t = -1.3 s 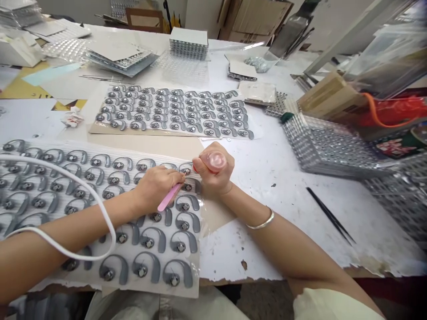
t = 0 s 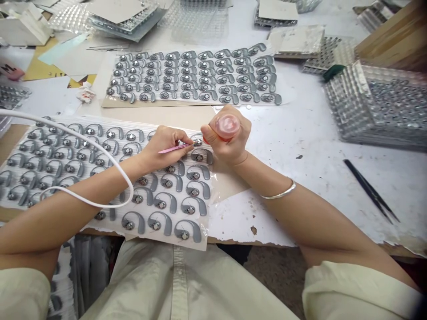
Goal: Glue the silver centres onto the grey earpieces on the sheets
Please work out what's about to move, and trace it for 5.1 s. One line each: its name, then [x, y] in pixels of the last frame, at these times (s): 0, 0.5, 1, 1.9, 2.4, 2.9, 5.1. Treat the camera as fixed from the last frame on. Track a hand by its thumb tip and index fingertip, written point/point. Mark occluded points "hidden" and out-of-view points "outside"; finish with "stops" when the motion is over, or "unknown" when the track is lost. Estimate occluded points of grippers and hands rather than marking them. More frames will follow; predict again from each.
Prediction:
red glue bottle: [224, 129] [222, 129] [223, 129] [223, 128] [222, 129] [247, 105] hidden
pink pick-up stick: [175, 148] [175, 148] [176, 148] [175, 149] [176, 148] [161, 144] outside
left hand: [193, 147]/[192, 147] [192, 147]/[192, 147] [192, 147]/[192, 147] [191, 147]/[192, 147] [191, 147]/[192, 148] [182, 140]/[183, 136] outside
right hand: [198, 131]/[209, 130] [199, 130]/[210, 132] [201, 128]/[211, 134] [201, 129]/[209, 134] [199, 129]/[207, 134] [266, 73]/[245, 96] unknown

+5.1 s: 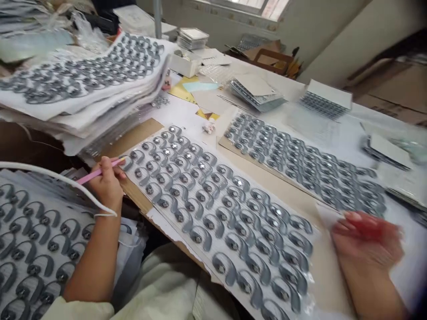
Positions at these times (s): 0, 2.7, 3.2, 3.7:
pink pick-up stick: [100, 172] outside stops
sheet of grey earpieces: [210, 209] [210, 209] [210, 209] [217, 218]

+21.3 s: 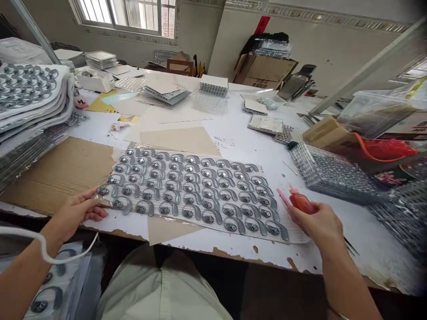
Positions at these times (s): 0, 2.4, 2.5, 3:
red glue bottle: [302, 204] hidden [323, 202] [246, 177]
pink pick-up stick: [286, 202] hidden [302, 198] [231, 180]

